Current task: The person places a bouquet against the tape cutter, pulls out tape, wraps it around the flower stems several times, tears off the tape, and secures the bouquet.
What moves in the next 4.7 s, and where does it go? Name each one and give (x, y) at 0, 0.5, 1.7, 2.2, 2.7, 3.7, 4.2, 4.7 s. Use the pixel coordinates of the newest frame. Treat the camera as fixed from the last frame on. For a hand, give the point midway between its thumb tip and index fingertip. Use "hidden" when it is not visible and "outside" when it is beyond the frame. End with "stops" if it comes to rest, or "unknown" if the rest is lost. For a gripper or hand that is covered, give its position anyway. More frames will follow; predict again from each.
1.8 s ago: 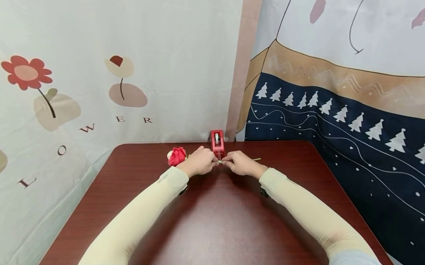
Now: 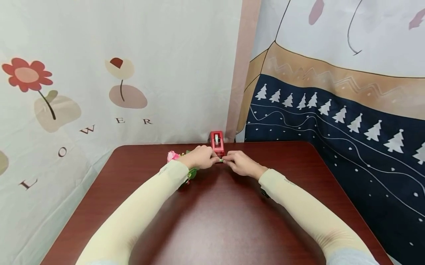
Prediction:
bouquet of pink and red roses: (182, 157) (191, 172) (183, 156) (184, 157) (183, 159) (183, 162) (182, 161) (181, 157)

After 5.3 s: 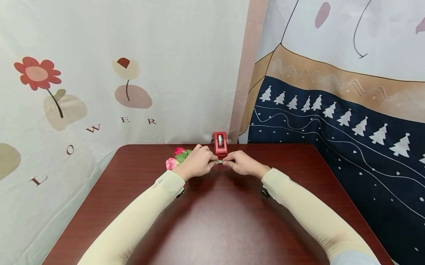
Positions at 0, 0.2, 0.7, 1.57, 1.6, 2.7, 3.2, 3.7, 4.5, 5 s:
bouquet of pink and red roses: (184, 156) (187, 149) (202, 139) (203, 139) (203, 139) (207, 138) (206, 137) stops
right hand: (217, 164) (218, 160) (220, 153) (218, 158) (218, 157) (218, 159) (217, 155) stops

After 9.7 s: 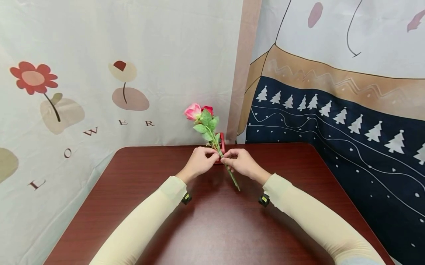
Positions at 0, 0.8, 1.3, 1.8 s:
bouquet of pink and red roses: (212, 137) (250, 140) (268, 154) (273, 153)
left hand: (213, 156) (205, 155) (203, 158) (203, 160)
right hand: (216, 161) (248, 163) (265, 172) (271, 172)

